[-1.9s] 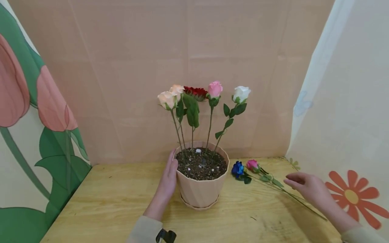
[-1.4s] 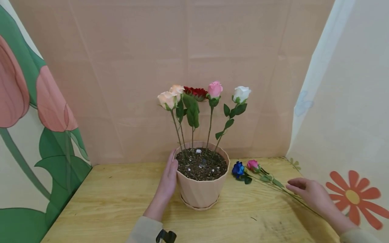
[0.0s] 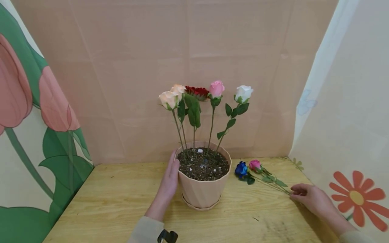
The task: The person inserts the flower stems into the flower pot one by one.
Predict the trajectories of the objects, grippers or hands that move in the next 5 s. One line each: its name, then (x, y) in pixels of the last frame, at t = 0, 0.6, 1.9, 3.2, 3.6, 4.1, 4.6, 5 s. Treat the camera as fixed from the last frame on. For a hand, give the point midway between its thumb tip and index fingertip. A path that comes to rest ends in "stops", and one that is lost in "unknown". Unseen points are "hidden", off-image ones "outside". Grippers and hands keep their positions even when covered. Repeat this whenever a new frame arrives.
hot pink rose: (257, 167) (259, 167) (261, 130) (260, 89) (244, 81) (218, 75) (201, 86) (195, 92)
right hand: (297, 192) (297, 193) (290, 168) (267, 144) (247, 139) (227, 133) (208, 137) (204, 140)

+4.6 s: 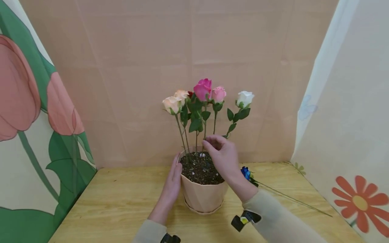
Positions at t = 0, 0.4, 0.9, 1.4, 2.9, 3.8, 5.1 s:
hot pink rose: (203, 92) (197, 98) (194, 102) (191, 105) stops
right hand: (210, 141) (206, 144) (204, 147) (204, 150) (205, 151) (211, 154) (279, 170)

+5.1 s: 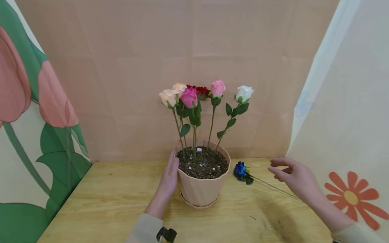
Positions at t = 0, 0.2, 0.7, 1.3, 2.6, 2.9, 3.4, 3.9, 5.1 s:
blue rose: (241, 171) (241, 171) (241, 171) (241, 171) (241, 171) (242, 170) (243, 164) (250, 151) (281, 110)
right hand: (276, 166) (282, 171) (289, 181) (288, 186) (284, 189) (284, 190) (285, 188) (287, 181) (291, 158)

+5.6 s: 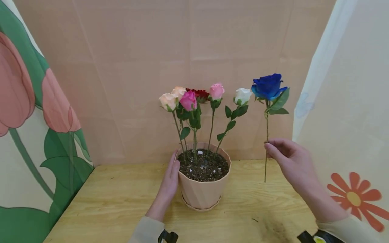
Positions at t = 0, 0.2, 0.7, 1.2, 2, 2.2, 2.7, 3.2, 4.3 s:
blue rose: (268, 90) (263, 81) (248, 72) (231, 69) (215, 86) (215, 87) (207, 95) (206, 99) hidden
right hand: (273, 145) (265, 140) (242, 132) (231, 128) (216, 135) (215, 135) (214, 140) (213, 143) unknown

